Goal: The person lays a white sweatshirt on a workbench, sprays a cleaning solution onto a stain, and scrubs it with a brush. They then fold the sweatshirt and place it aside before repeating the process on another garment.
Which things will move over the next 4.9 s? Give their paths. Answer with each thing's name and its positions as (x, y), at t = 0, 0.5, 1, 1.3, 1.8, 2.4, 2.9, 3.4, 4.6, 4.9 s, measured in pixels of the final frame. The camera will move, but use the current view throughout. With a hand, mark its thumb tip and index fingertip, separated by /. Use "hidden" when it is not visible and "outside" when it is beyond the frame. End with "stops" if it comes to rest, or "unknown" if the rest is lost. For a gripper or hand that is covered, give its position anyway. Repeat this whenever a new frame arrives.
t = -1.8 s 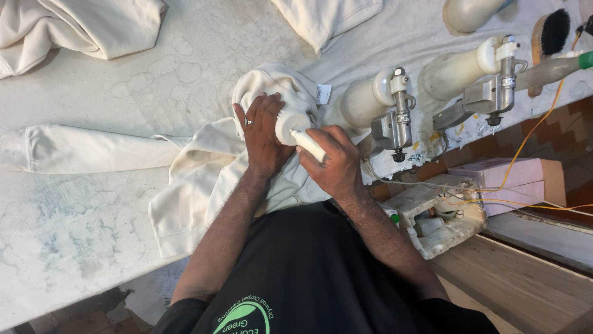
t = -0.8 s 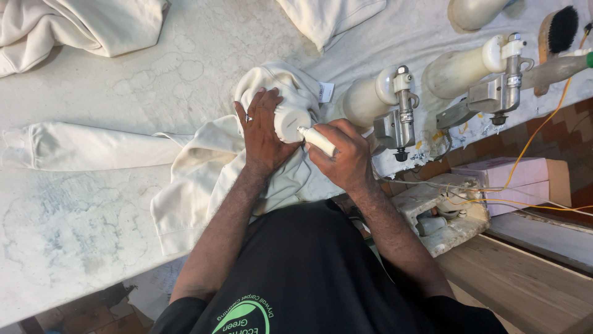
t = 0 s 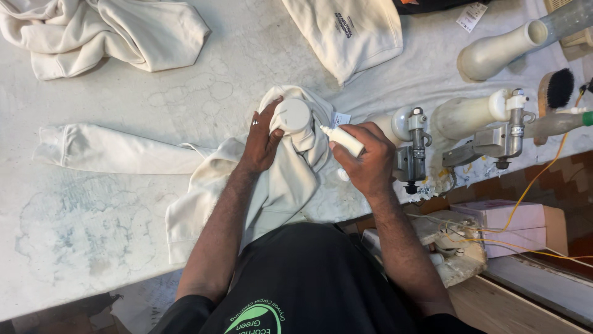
white hooded sweatshirt: (273, 181) (269, 180) (269, 183) (270, 183) (242, 173) stops
small white squeeze bottle: (345, 140) (321, 127) (319, 117) (320, 114) (318, 111) (312, 111) (311, 117) (306, 116) (318, 126) (317, 123)
left hand: (282, 132)/(279, 100) (285, 133)/(279, 102) (293, 138)/(279, 103) (298, 140)/(273, 104) (314, 161)/(302, 148) (303, 154)/(305, 142) (305, 157)/(309, 143) (307, 156)/(311, 145) (303, 156)/(306, 147) (304, 156)/(305, 147)
right hand: (335, 143)/(342, 128) (318, 133)/(321, 116) (318, 125)/(321, 109) (320, 121)/(323, 105) (318, 120)/(322, 104) (316, 122)/(318, 106) (313, 125)/(315, 108) (309, 125)/(311, 107) (318, 135)/(321, 118) (317, 130)/(322, 113)

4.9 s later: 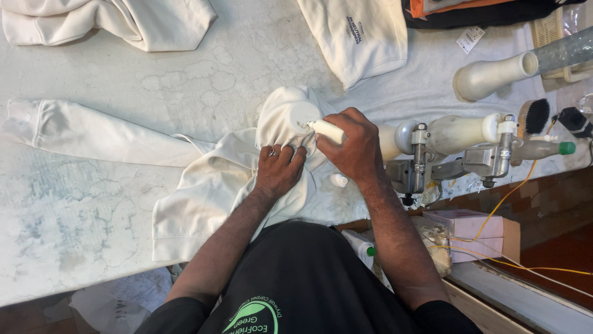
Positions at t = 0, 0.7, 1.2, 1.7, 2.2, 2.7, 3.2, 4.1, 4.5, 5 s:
white hooded sweatshirt: (243, 172) (302, 179) (276, 148) (267, 160) (267, 160) (263, 166) (265, 177) (224, 169) (228, 180) (229, 181)
small white squeeze bottle: (328, 131) (448, 177) (420, 155) (426, 154) stops
metal spray gun with plastic tank: (408, 153) (408, 153) (408, 153) (408, 153) (408, 153) (408, 153) (408, 153) (380, 239) (377, 242) (377, 243)
left hand: (300, 157)/(303, 149) (247, 131)/(240, 123) (222, 122)/(214, 121) (211, 99)/(209, 94) (262, 93)/(277, 77) (292, 85)/(294, 82) (314, 135)/(293, 95) (306, 144)/(289, 105) (310, 156)/(292, 124) (311, 155)/(292, 125)
right hand: (321, 135)/(327, 118) (428, 174)/(443, 167) (399, 153)/(414, 149) (405, 168)/(429, 160) (338, 202)/(337, 192) (325, 120)/(329, 113) (344, 195)/(348, 188) (356, 252)/(366, 237) (349, 261)/(359, 246) (346, 262)/(359, 245)

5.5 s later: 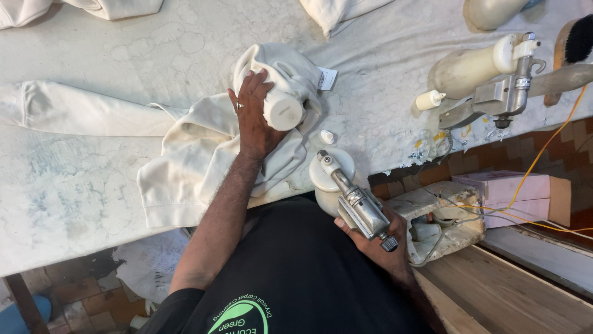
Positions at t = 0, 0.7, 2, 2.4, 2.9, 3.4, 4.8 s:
white hooded sweatshirt: (219, 153) (218, 143) (210, 139) (216, 141) (222, 150) stops
metal spray gun with plastic tank: (350, 193) (377, 172) (391, 77) stops
metal spray gun with plastic tank: (492, 79) (492, 79) (522, 147) (354, 203) (349, 207) (349, 211) (367, 227)
left hand: (297, 115)/(271, 84) (293, 109)/(263, 72) (282, 79)/(254, 45) (292, 105)/(264, 70) (296, 108)/(270, 79) stops
right hand: (338, 222)/(355, 200) (356, 200)/(366, 191) (481, 161)/(520, 148) (344, 231)/(359, 217) (334, 236)/(352, 222) (333, 240)/(356, 220) (351, 258)/(368, 252)

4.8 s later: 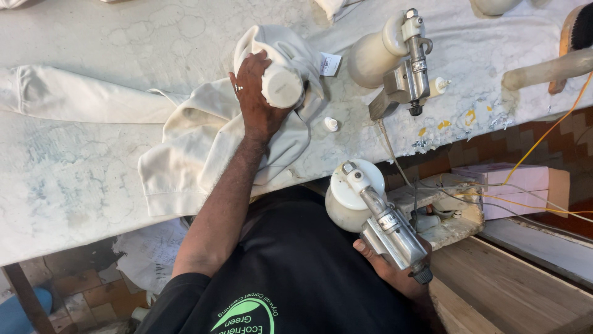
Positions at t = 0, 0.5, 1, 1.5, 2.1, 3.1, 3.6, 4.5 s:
white hooded sweatshirt: (222, 139) (223, 139) (224, 138) (219, 135) (216, 129) (216, 129) (219, 134) (219, 136)
metal spray gun with plastic tank: (372, 212) (369, 210) (369, 209) (378, 202) (381, 191) (380, 192) (377, 198) (378, 203)
left hand: (300, 92)/(269, 61) (301, 92)/(269, 60) (300, 93)/(268, 61) (292, 86)/(257, 46) (293, 87)/(246, 28) (306, 71)/(283, 23) (306, 90)/(287, 51) (303, 97)/(281, 55)
right hand: (356, 244)/(372, 238) (352, 245)/(373, 229) (353, 243)/(373, 228) (359, 237)/(373, 227) (365, 233)/(368, 218) (368, 234)/(365, 220) (359, 235)/(377, 227) (359, 241)/(378, 229)

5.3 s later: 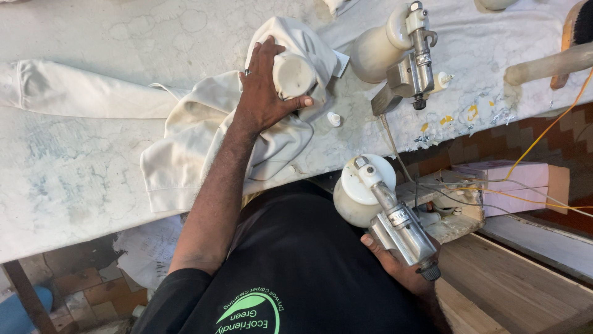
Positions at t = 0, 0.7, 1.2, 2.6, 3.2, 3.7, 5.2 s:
white hooded sweatshirt: (218, 130) (219, 130) (222, 131) (216, 122) (220, 135) (221, 133) (238, 124)
metal spray gun with plastic tank: (383, 206) (385, 210) (385, 211) (385, 198) (389, 201) (388, 205) (392, 195)
left hand: (314, 104)/(279, 46) (314, 98)/(269, 44) (311, 96)/(269, 44) (308, 66)/(270, 18) (305, 93)/(288, 50) (304, 95)/(288, 49) (263, 47)/(267, 35)
right hand: (364, 238)/(382, 230) (369, 242)/(386, 233) (368, 245)/(387, 233) (374, 236)/(375, 223) (371, 236)/(388, 220) (372, 238)/(389, 227) (380, 235)/(379, 221)

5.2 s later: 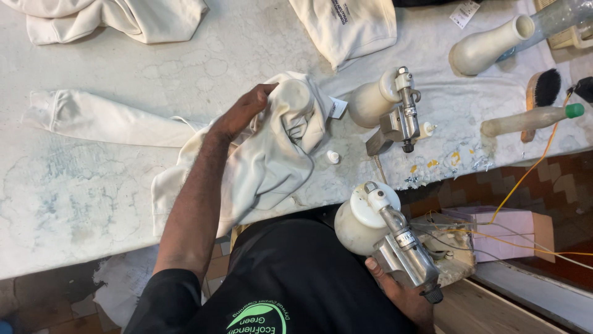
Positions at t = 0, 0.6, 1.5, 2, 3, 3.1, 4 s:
white hooded sweatshirt: (246, 158) (257, 163) (222, 155) (227, 161) (223, 156) stops
metal spray gun with plastic tank: (385, 232) (381, 232) (376, 235) (371, 241) (373, 238) (374, 235) (375, 231)
left hand: (274, 95)/(277, 85) (265, 99)/(263, 96) (305, 113)/(281, 78) (307, 139)/(289, 103) (304, 125)/(284, 86) (303, 120)/(280, 80) (306, 111)/(288, 84)
right hand: (373, 271)/(372, 257) (358, 267)/(375, 255) (359, 269)/(379, 253) (354, 272)/(371, 262) (358, 272)/(375, 258) (358, 273)/(359, 260) (363, 271)/(363, 257)

